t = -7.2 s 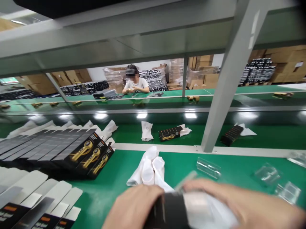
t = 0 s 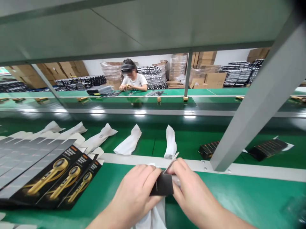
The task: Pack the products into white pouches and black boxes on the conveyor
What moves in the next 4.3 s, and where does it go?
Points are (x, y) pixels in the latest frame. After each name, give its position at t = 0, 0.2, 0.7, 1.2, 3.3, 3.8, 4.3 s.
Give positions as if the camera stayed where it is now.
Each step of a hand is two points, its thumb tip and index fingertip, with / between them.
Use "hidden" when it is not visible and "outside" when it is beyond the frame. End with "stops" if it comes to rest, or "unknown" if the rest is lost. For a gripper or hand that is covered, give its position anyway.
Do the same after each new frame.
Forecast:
black product box: (162, 183) (162, 181) (163, 138) (194, 158) stops
shower head in white pouch: (176, 181) (180, 182) (172, 139) (213, 156) (213, 156) (213, 156) hidden
shower head in white pouch: (170, 142) (170, 142) (182, 135) (172, 174) outside (169, 189) (173, 145)
shower head in white pouch: (129, 141) (129, 141) (129, 141) (129, 141) (129, 141) (129, 141) (179, 137)
left hand: (163, 191)/(163, 176) (162, 187)/(163, 173) (165, 140)/(163, 136) (173, 148)/(174, 152) unknown
right hand: (174, 181)/(170, 180) (179, 161)/(174, 172) (180, 144)/(181, 140) (211, 228)/(189, 224) outside unknown

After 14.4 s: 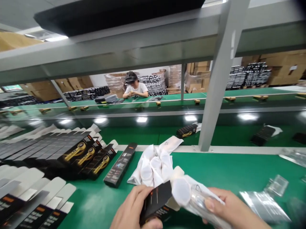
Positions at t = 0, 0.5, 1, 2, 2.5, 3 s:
black product box: (155, 202) (185, 228) (154, 174) (162, 128) stops
shower head in white pouch: (196, 199) outside (188, 174) (174, 124) stops
shower head in white pouch: hidden hidden hidden (167, 162) (172, 180) (178, 202)
clear plastic cover: hidden outside outside outside (255, 228) (224, 192)
right hand: (203, 201)/(197, 211) outside (198, 171)/(192, 165) (173, 177)/(168, 175) outside (242, 210)/(238, 213)

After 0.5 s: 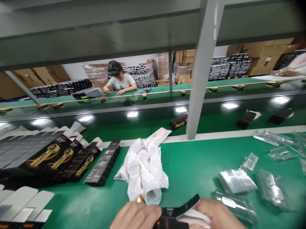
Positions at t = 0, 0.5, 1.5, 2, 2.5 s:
black product box: (170, 217) (138, 170) (146, 121) stops
shower head in white pouch: (197, 219) (173, 164) (160, 116) stops
shower head in white pouch: hidden hidden (153, 155) (158, 172) (164, 192)
clear plastic cover: (235, 206) (235, 206) (235, 206) (232, 202) (208, 175)
right hand: (188, 224)/(192, 226) (184, 161)/(178, 155) (158, 170)/(154, 168) (253, 219)/(241, 207) (222, 188)/(219, 192)

